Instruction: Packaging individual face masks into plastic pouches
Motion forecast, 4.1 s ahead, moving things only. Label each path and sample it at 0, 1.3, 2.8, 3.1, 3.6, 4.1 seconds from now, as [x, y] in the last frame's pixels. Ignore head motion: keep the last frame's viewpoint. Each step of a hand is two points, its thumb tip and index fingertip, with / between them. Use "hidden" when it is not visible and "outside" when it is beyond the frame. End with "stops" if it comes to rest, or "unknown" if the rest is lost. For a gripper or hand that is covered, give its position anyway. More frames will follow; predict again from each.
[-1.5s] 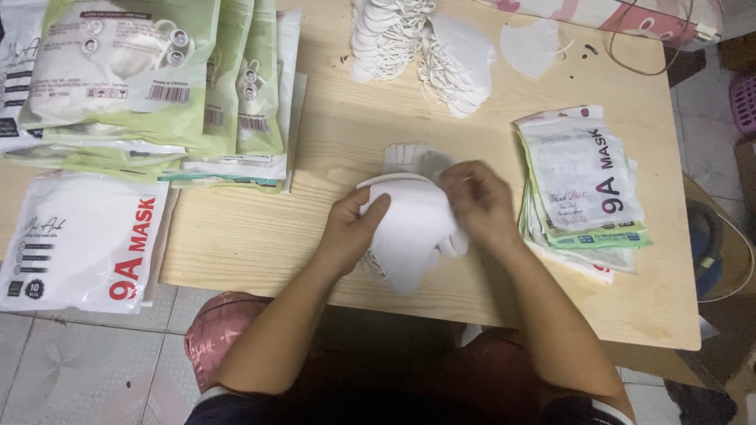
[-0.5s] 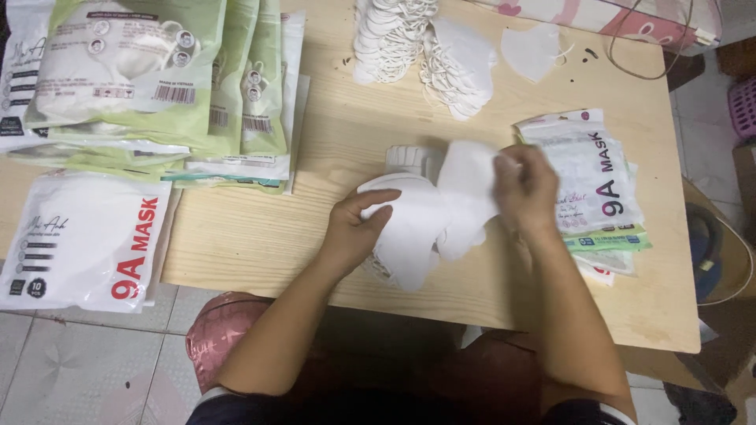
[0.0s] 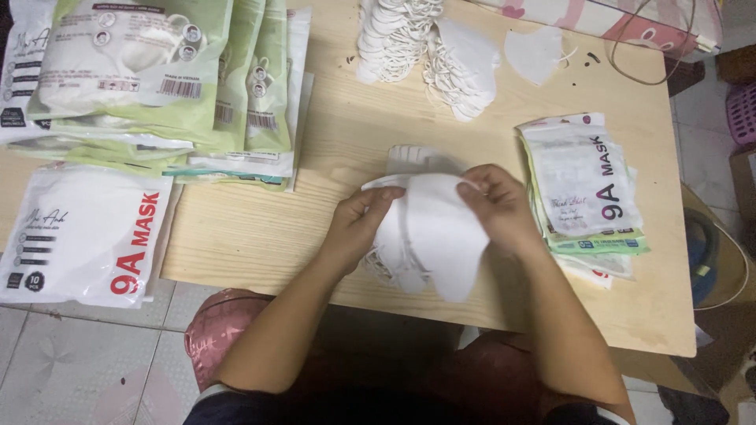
stack of white folded face masks: [393, 224] [398, 222] [412, 236] [412, 229] stops
left hand: [390, 189]/[402, 190] [374, 187]/[383, 188] [395, 197]/[402, 197] [392, 202]/[403, 192] [379, 199]/[396, 192] [377, 196]/[383, 184]
right hand: [463, 184]/[466, 176] [467, 185]/[475, 168] [439, 193]/[436, 190] [449, 186]/[464, 162] [451, 205]/[459, 173] [453, 205]/[456, 189]

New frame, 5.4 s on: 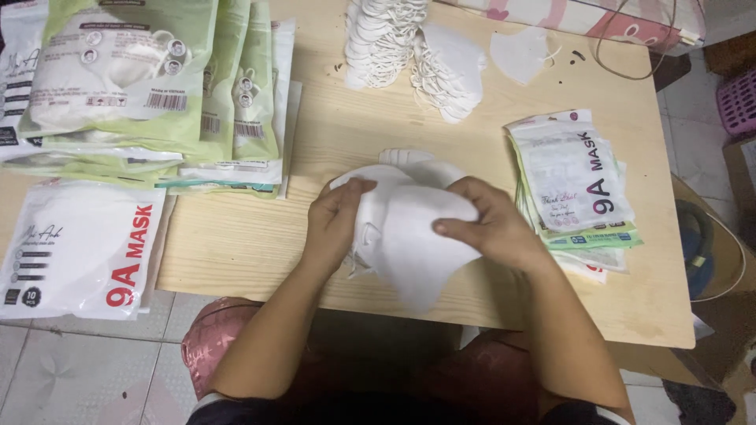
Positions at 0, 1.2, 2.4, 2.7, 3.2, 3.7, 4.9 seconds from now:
stack of white folded face masks: [384, 222] [404, 233] [420, 236] [420, 235] [417, 230] stops
left hand: [354, 178]/[375, 182] [383, 197]/[391, 198] [387, 184]/[408, 196] [402, 191]/[416, 195] [383, 189]/[398, 190] [384, 187]/[395, 190] [381, 187]/[399, 177]
right hand: [436, 232]/[443, 206] [473, 222]/[493, 192] [422, 209]/[427, 201] [421, 206]/[424, 199] [454, 193]/[463, 157] [440, 201]/[445, 180] [437, 191]/[432, 189]

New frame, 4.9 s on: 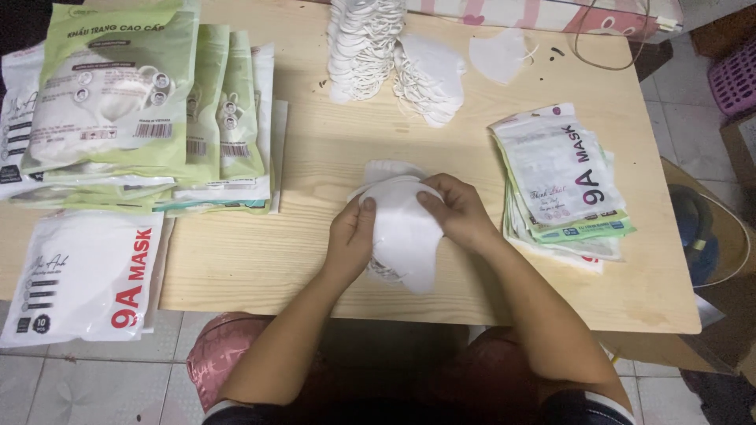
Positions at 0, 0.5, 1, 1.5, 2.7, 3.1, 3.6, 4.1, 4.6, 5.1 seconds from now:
stack of white folded face masks: [404, 229] [403, 231] [328, 202] [345, 208] [359, 206] [332, 198] [337, 201] [352, 214] [392, 228] [385, 236]
left hand: [364, 193]/[383, 182] [369, 202]/[386, 189] [278, 175]/[296, 164] [302, 176]/[317, 169] [319, 186]/[330, 175] [284, 177]/[295, 165] [293, 179]/[301, 170] [320, 184]/[334, 176] [335, 193]/[360, 188] [352, 199]/[369, 194]
right hand: [422, 194]/[418, 191] [420, 196]/[416, 192] [399, 216]/[416, 185] [431, 187]/[437, 179] [425, 187]/[429, 187] [405, 221]/[420, 191] [424, 195]/[430, 185] [443, 179]/[446, 162] [418, 195]/[419, 178] [391, 220]/[395, 187]

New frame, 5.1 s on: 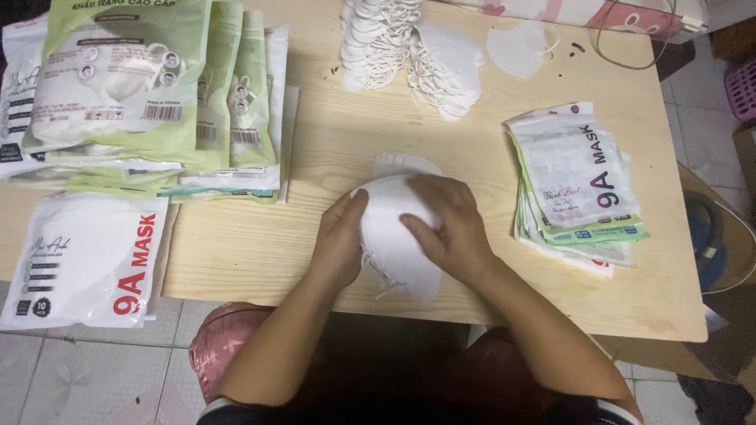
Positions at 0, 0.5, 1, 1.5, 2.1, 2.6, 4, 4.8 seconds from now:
stack of white folded face masks: [396, 230] [405, 235] [410, 245] [385, 217] [351, 207] [359, 203] [387, 222] [387, 219]
left hand: [362, 191]/[380, 186] [369, 193]/[386, 189] [380, 206]/[401, 208] [350, 188]/[356, 175] [319, 174]/[325, 162] [318, 179]/[322, 168] [340, 185]/[364, 180] [355, 189]/[361, 183]
right hand: [403, 215]/[408, 180] [431, 201]/[434, 194] [425, 198]/[426, 200] [446, 180]/[442, 177] [415, 209]/[431, 183] [501, 158]/[509, 154] [426, 202]/[436, 188] [440, 182]/[434, 190]

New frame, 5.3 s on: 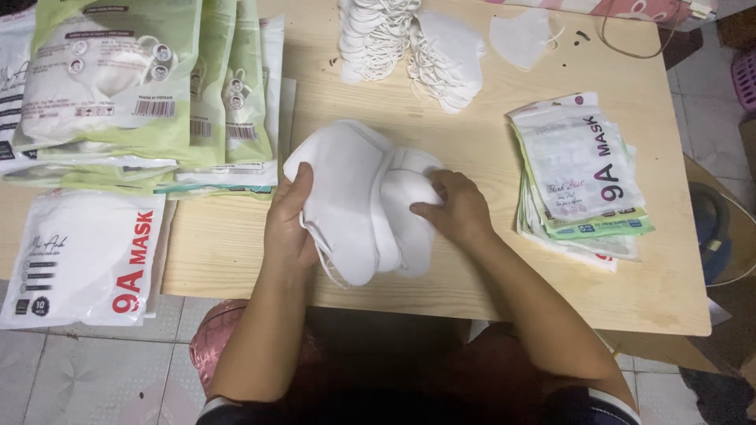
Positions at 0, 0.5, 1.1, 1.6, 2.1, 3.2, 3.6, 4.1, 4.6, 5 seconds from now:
stack of white folded face masks: [343, 197] [354, 199] [374, 211] [392, 223] [348, 192] [352, 194] [391, 214] [352, 190] [390, 222] [398, 253]
loose pile of white folded face masks: [410, 213] [410, 213] [410, 213] [410, 213] [410, 213] [410, 213] [422, 198] [432, 186] [454, 152] [451, 161]
left hand: [305, 163]/[319, 153] [314, 163]/[322, 155] [337, 172]/[351, 166] [374, 186]/[374, 177] [309, 160]/[315, 153] [325, 163]/[325, 155] [363, 179]/[359, 167] [304, 171]/[254, 135] [356, 190]/[343, 160] [383, 207]/[380, 197]
right hand: [411, 205]/[431, 177] [453, 172]/[454, 168] [460, 168]/[461, 168] [434, 184]/[438, 183] [414, 216]/[426, 179] [484, 159]/[499, 137] [405, 202]/[428, 159] [377, 270]/[391, 210] [429, 213]/[432, 165] [415, 248]/[413, 219]

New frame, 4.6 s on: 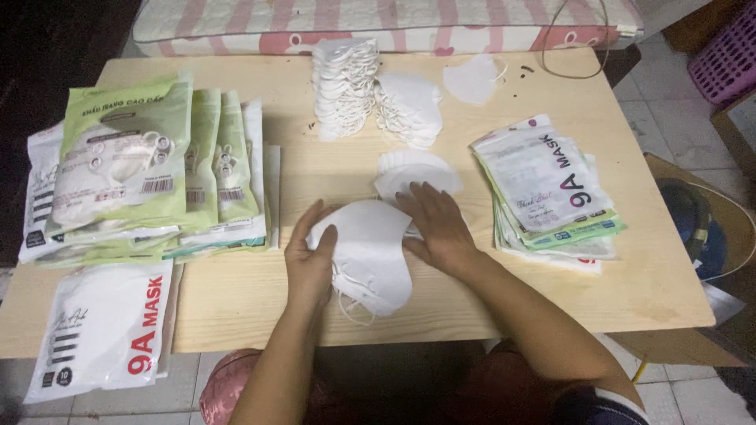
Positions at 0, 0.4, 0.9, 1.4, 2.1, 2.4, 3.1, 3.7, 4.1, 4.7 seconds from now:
stack of white folded face masks: [366, 253] [378, 280] [384, 257] [383, 259] [383, 274] [387, 264] [391, 259] [389, 266] [384, 244] [362, 276]
left hand: [331, 228]/[317, 204] [362, 240]/[359, 232] [336, 224]/[371, 240] [333, 244]/[350, 223] [329, 247]/[343, 222] [334, 246]/[356, 221] [370, 246]/[379, 238] [376, 264]/[379, 252] [349, 241]/[319, 210] [333, 234]/[362, 237]
right hand: [405, 241]/[398, 197] [391, 272]/[382, 245] [392, 273]/[396, 240] [386, 271]/[394, 238] [381, 275]/[382, 247] [377, 263]/[374, 245] [401, 251]/[385, 249] [396, 258]/[395, 232] [399, 245]/[410, 227] [377, 304]/[371, 268]

